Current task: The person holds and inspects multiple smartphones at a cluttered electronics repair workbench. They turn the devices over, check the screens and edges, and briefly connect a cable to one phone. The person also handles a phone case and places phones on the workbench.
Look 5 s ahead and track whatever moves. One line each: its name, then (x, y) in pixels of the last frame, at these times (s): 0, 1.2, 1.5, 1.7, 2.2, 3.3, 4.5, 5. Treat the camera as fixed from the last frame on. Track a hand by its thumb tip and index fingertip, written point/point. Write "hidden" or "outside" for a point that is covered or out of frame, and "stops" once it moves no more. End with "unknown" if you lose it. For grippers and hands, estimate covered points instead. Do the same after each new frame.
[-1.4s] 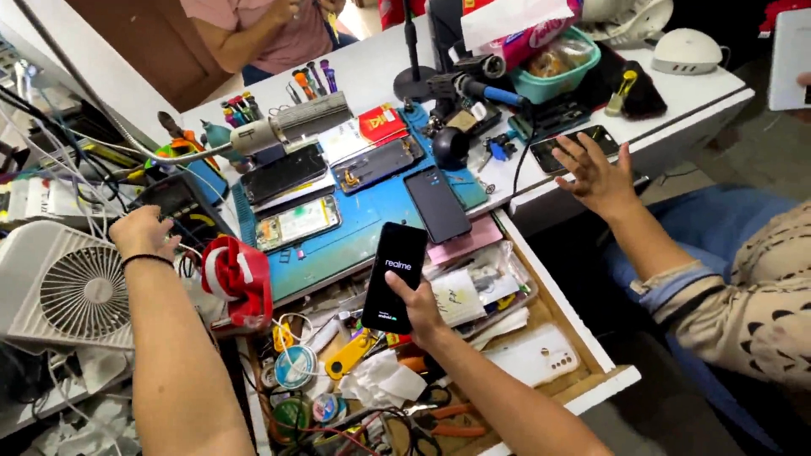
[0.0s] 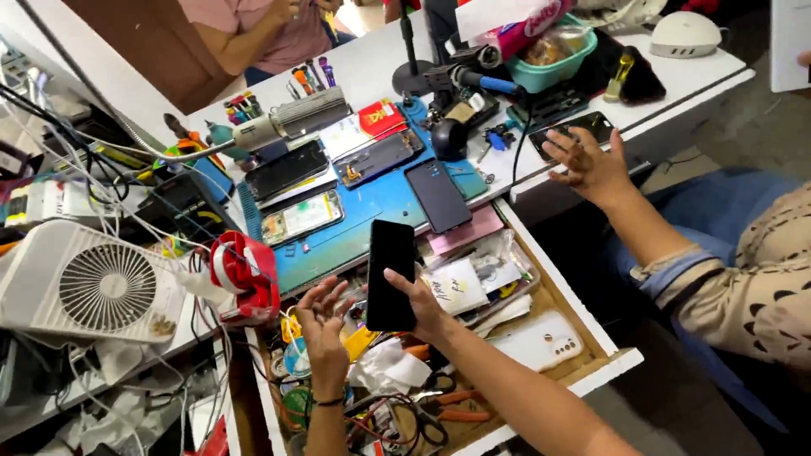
black Realme smartphone: (392, 275) (380, 303) (376, 305) (374, 309) (378, 302) stops
left hand: (335, 316)/(322, 288) (354, 323)/(340, 274) (352, 321)/(342, 278) (358, 316)/(337, 279) (354, 318)/(341, 280) (342, 313)/(348, 307) (341, 311)/(336, 300) (324, 307)/(322, 303)
right hand: (379, 270)/(378, 272) (372, 302)/(365, 302) (365, 309)/(367, 303) (366, 315)/(361, 306) (370, 305)/(362, 299) (370, 302)/(357, 310) (367, 302)/(359, 303) (368, 298)/(365, 296)

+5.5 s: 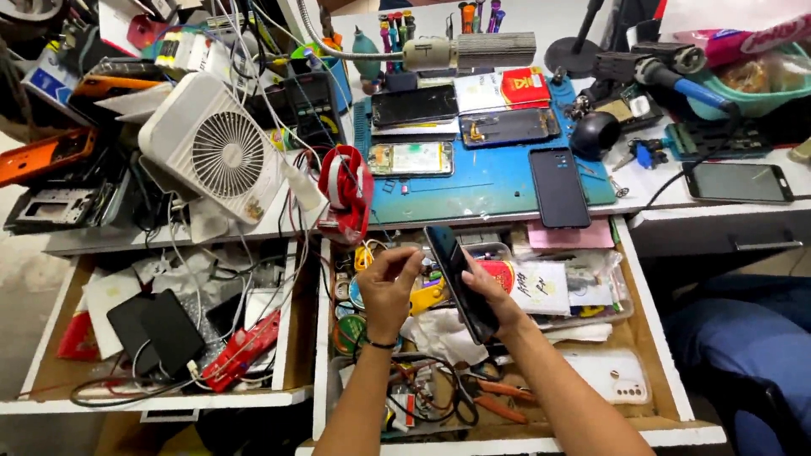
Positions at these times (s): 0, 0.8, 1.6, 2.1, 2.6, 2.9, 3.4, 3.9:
black Realme smartphone: (461, 285) (461, 285) (463, 275) (474, 266) (458, 277) (456, 279) (461, 274) (457, 272)
left hand: (420, 256)/(417, 249) (422, 258)/(418, 250) (366, 231)/(365, 228) (364, 233)/(364, 223) (420, 233)/(420, 246) (414, 235)/(418, 246) (420, 228)/(428, 243) (412, 228)/(422, 242)
right hand: (461, 272)/(449, 244) (461, 275)/(453, 241) (461, 273)/(471, 228) (477, 263)/(477, 218) (463, 272)/(474, 223) (461, 270)/(469, 226) (461, 265)/(471, 223) (450, 270)/(466, 225)

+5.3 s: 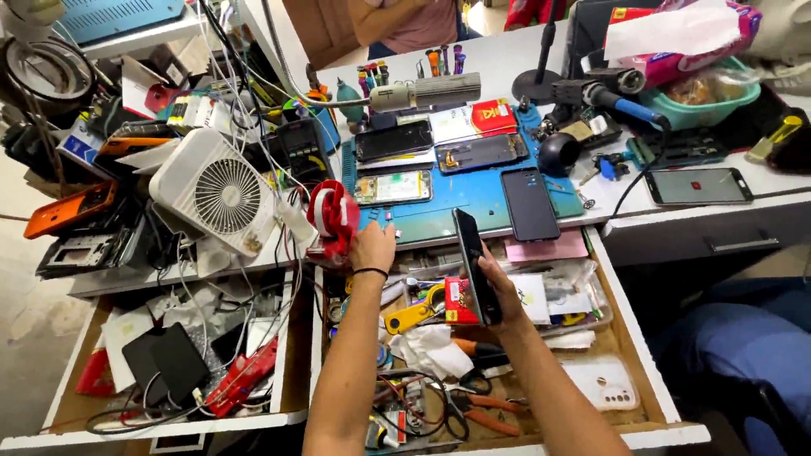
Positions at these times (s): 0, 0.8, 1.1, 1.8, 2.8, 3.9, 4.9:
black Realme smartphone: (476, 267) (470, 272) (471, 271) (477, 268) (479, 280) (472, 284) (446, 309)
left hand: (390, 226)/(380, 235) (447, 232)/(452, 206) (445, 233)/(452, 208) (460, 245)/(458, 210) (458, 245)/(457, 213) (444, 244)/(448, 223) (388, 285)/(399, 276)
right hand: (481, 260)/(472, 235) (475, 262)/(469, 231) (474, 262)/(470, 229) (478, 260)/(478, 228) (485, 266)/(472, 235) (474, 274)/(467, 236) (455, 299)/(435, 264)

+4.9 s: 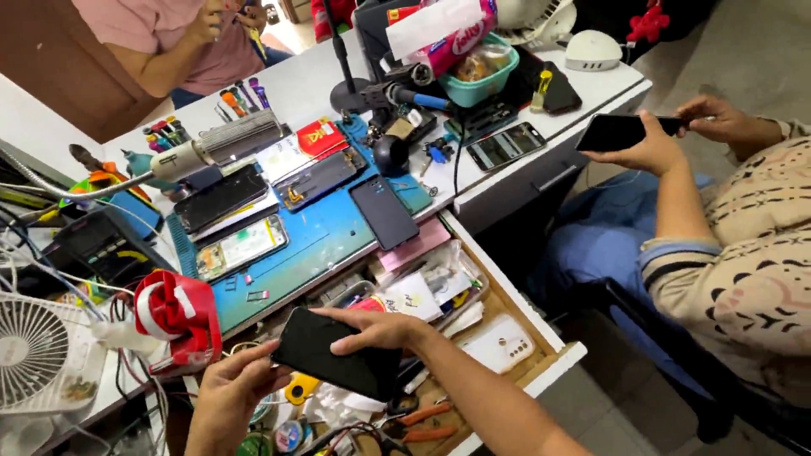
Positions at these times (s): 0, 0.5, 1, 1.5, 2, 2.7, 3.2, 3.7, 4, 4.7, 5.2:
black Realme smartphone: (337, 353) (347, 385) (338, 370) (370, 288) (374, 282) (388, 277) (382, 275) (388, 274) (386, 276) (377, 280) (343, 292)
left hand: (268, 358)/(278, 340) (287, 377)/(288, 335) (276, 381)/(283, 351) (359, 351)/(348, 326) (371, 340)/(359, 317) (382, 338)/(372, 312) (378, 341)/(363, 319) (379, 342)/(369, 330) (377, 343)/(366, 333) (376, 345)/(363, 329) (335, 346)/(322, 324)
right hand: (333, 346)/(308, 313) (344, 376)/(303, 353) (344, 306)/(307, 323) (372, 257)/(376, 234) (379, 253)/(375, 250) (401, 243)/(396, 246) (390, 247)/(387, 240) (395, 250)/(395, 232) (395, 253)/(395, 231) (383, 257)/(388, 230) (339, 285)/(337, 257)

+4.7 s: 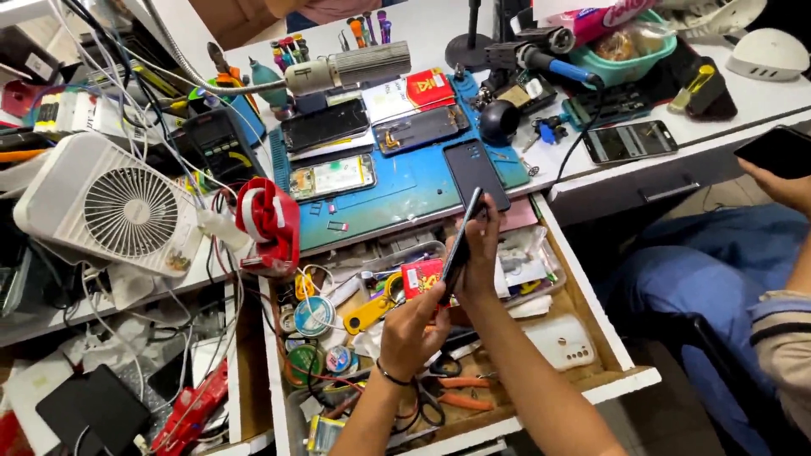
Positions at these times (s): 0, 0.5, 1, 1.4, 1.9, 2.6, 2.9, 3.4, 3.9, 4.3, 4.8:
black Realme smartphone: (461, 244) (421, 247) (438, 239) (437, 238) (438, 238) (441, 235) (440, 235) (442, 237) stops
left hand: (441, 307)/(439, 288) (404, 295)/(397, 272) (250, 243)/(256, 252) (247, 244)/(253, 253) (251, 257)/(254, 263) (239, 266)/(246, 270) (252, 258)/(240, 258) (250, 264)/(242, 258) (258, 271)/(259, 256) (258, 275)/(262, 257) (255, 272)/(235, 244)
right hand: (475, 224)/(482, 198) (422, 239)/(424, 212) (445, 229)/(417, 213) (445, 229)/(418, 210) stops

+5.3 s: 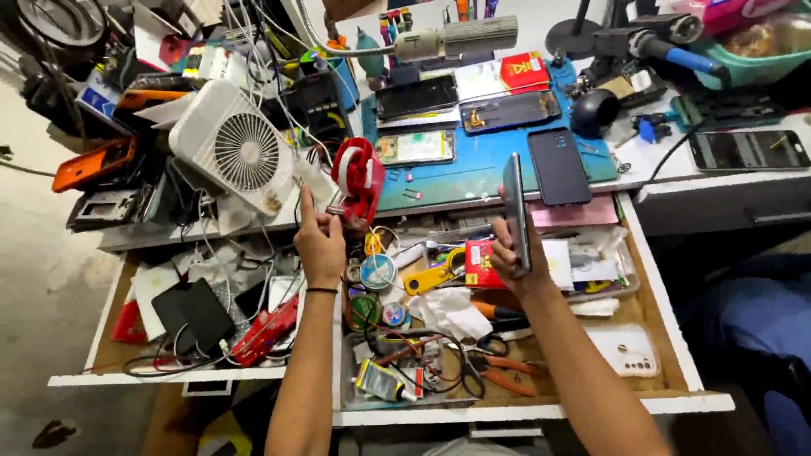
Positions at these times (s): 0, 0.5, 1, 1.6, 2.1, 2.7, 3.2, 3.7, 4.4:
left hand: (331, 219)/(302, 186) (385, 229)/(327, 195) (502, 238)/(444, 184) (505, 238)/(452, 179) (500, 238)/(506, 241) (499, 231)/(499, 234) (504, 236)/(503, 238) (509, 238)/(503, 238) (506, 230)/(503, 237)
right hand: (525, 209)/(500, 187) (527, 211)/(508, 186) (521, 212)/(517, 184) (527, 211)/(524, 181) stops

